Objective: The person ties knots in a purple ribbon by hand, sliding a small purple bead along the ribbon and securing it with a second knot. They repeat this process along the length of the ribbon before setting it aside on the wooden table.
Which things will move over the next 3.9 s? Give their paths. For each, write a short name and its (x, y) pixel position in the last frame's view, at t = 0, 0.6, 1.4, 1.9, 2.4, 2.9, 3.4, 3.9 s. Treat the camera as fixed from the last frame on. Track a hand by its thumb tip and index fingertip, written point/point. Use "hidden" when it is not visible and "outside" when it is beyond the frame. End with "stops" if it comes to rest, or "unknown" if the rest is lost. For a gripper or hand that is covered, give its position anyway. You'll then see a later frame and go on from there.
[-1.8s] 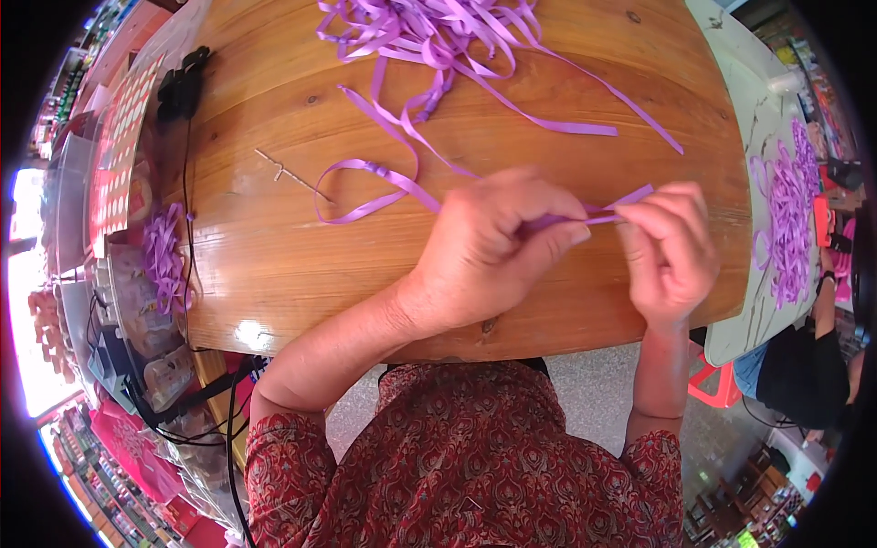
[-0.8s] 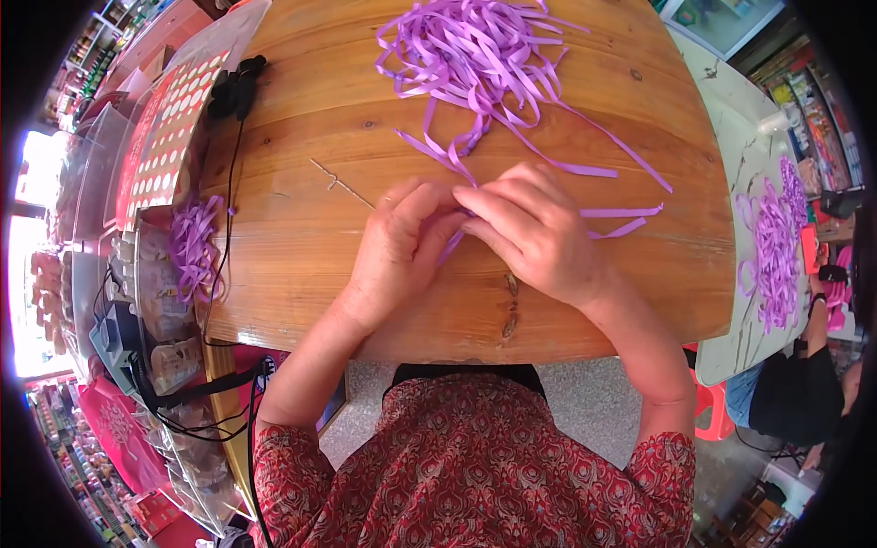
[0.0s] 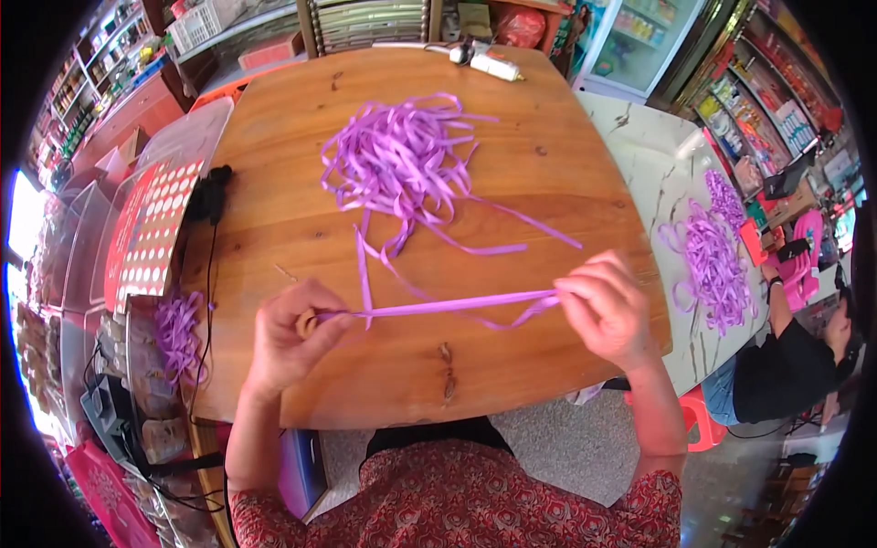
purple ribbon with beads: (445, 306) (509, 293) (503, 256) (498, 306) (459, 301) stops
left hand: (346, 320)/(340, 318) (276, 298)/(269, 297) (245, 257)/(251, 245) (369, 253)/(371, 237) (427, 290)/(442, 273) (438, 301)/(440, 267) (439, 297)/(450, 287) (445, 301)/(454, 301)
right hand: (568, 290)/(569, 283) (704, 287)/(705, 280) (717, 276)/(714, 262) (655, 261)/(656, 241) (480, 292)/(470, 265) (479, 292)/(473, 270) (470, 304)/(455, 275) (467, 316)/(457, 285)

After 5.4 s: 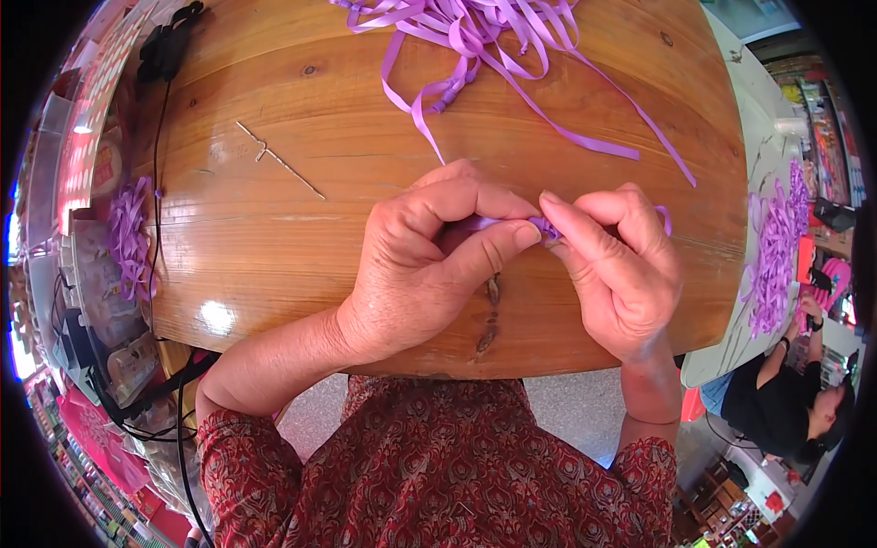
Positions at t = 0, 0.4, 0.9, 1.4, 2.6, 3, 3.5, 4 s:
purple ribbon with beads: (543, 227) (546, 233) (546, 237) (551, 241) (537, 216) (561, 251) (554, 249) (581, 220)
left hand: (525, 234)/(530, 224) (528, 241)/(532, 231) (528, 245)/(534, 235) (538, 258)/(538, 250) (545, 306)/(543, 308) (529, 254)/(544, 263) (517, 228)/(546, 243) (410, 115)/(423, 84)
right hand: (551, 245)/(549, 198) (555, 247)/(553, 202) (551, 256)/(548, 207) (554, 261)/(565, 227) (553, 316)/(573, 286) (547, 302)/(559, 234) (548, 284)/(564, 217) (665, 228)/(659, 200)

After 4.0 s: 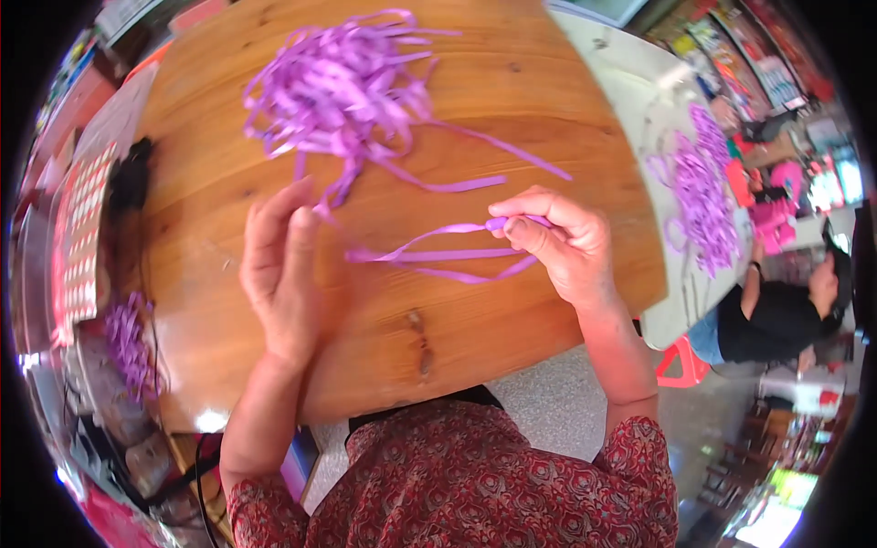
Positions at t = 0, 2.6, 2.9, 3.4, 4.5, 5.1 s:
purple ribbon with beads: (500, 144) (446, 190) (365, 207) (380, 215) (384, 223) (381, 224)
left hand: (310, 217)/(313, 194) (241, 184)/(247, 171) (423, 282)/(434, 242) (379, 251)/(378, 219) (402, 265)/(405, 259) (410, 268)/(412, 256)
right hand: (514, 224)/(501, 207) (596, 241)/(589, 235) (452, 289)/(439, 275) (449, 259)/(443, 242) (439, 273)/(425, 267) (441, 266)/(414, 236)

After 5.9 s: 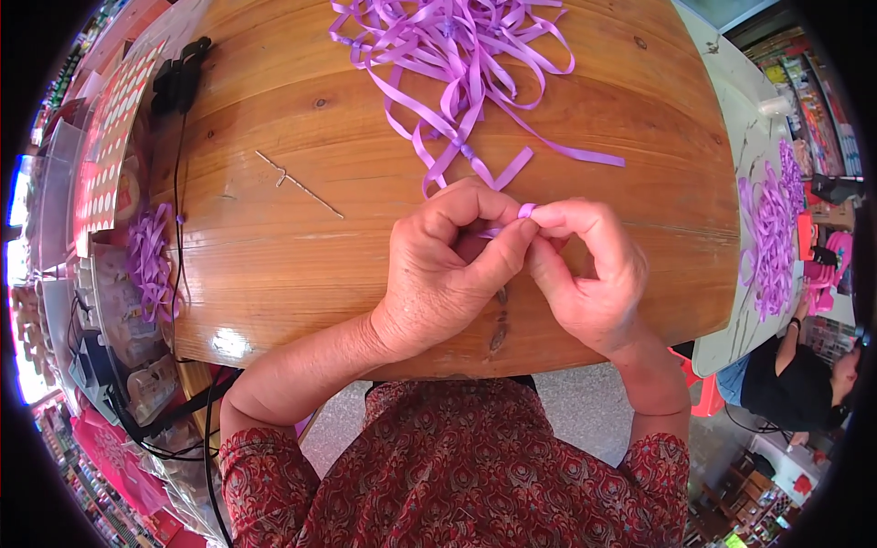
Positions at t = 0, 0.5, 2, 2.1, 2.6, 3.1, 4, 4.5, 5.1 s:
purple ribbon with beads: (480, 167) (480, 170) (494, 232) (496, 231) (505, 240) (532, 228) (530, 219) (532, 228) (552, 246)
left hand: (523, 231)/(520, 227) (516, 232)/(522, 230) (526, 240)/(521, 226) (527, 239)/(523, 225) (535, 255)/(538, 238) (523, 239)/(529, 222) (517, 228)/(529, 216) (519, 235)/(529, 225) (534, 253)/(541, 237)
right hand: (533, 236)/(536, 202) (528, 247)/(514, 201) (550, 230)/(558, 227) (549, 231)/(554, 228) (559, 236)/(562, 237) (557, 226)/(553, 227) (550, 238)/(559, 221) (551, 242)/(553, 229) (573, 249)/(577, 235)

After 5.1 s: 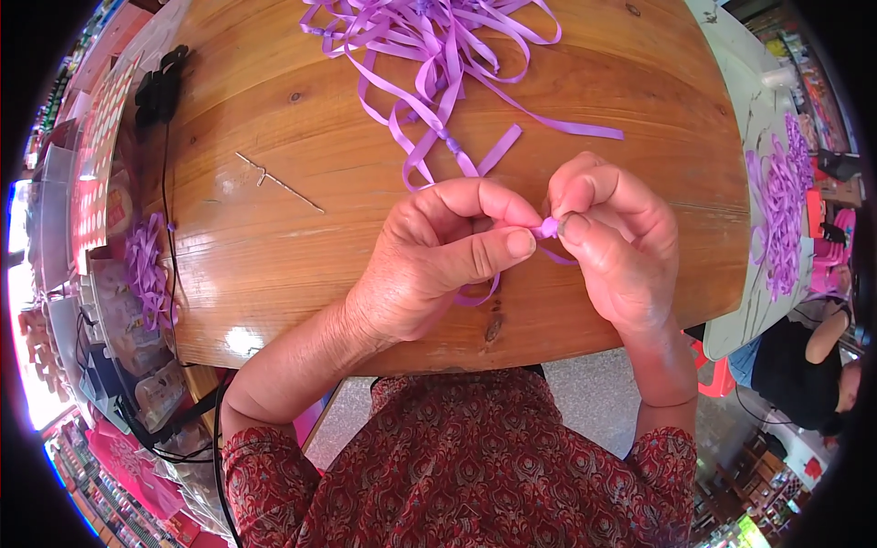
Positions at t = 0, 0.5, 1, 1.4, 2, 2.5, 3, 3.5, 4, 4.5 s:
purple ribbon with beads: (541, 230) (528, 219) (532, 225) (530, 222) (537, 226) (528, 219) (530, 220) (521, 214) (531, 221) (523, 217)
left hand: (522, 239)/(529, 221) (513, 226)/(516, 213) (518, 230)/(518, 219) (516, 228)/(515, 221) (513, 230)/(514, 223) (503, 219)/(506, 212) (501, 219)/(504, 213) (495, 213)/(498, 207) (510, 224)/(509, 217) (500, 217)/(503, 214)
right hand: (564, 233)/(568, 217) (554, 229)/(563, 203) (554, 226)/(559, 221) (570, 220)/(578, 210) (567, 223)/(577, 220) (573, 218)/(578, 203) (563, 214)/(572, 205) (581, 213)/(583, 181) (576, 210)/(570, 200) (563, 210)/(570, 159)

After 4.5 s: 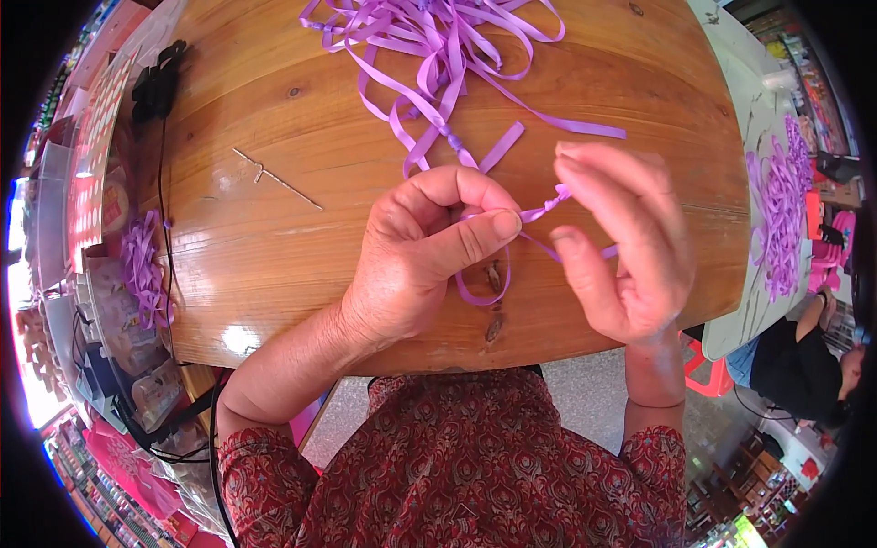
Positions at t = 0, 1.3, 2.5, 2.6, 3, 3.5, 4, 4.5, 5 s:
purple ribbon with beads: (529, 215) (451, 243) (472, 123) (476, 147) (398, 182) stops
left hand: (505, 215)/(508, 212) (260, 131)/(299, 113) (413, 134)/(427, 101) (437, 141)/(455, 86) (573, 195)/(574, 187) (585, 212)/(598, 172) (585, 217)/(585, 210) (566, 201)/(561, 197) (573, 207)/(572, 198)
right hand: (569, 210)/(578, 157) (515, 300)/(492, 231) (645, 170)/(648, 149) (617, 179)/(620, 159) (613, 197)/(616, 171) (621, 207)/(634, 179) (636, 211)/(650, 173) (608, 214)/(613, 181) (613, 247)/(598, 228)

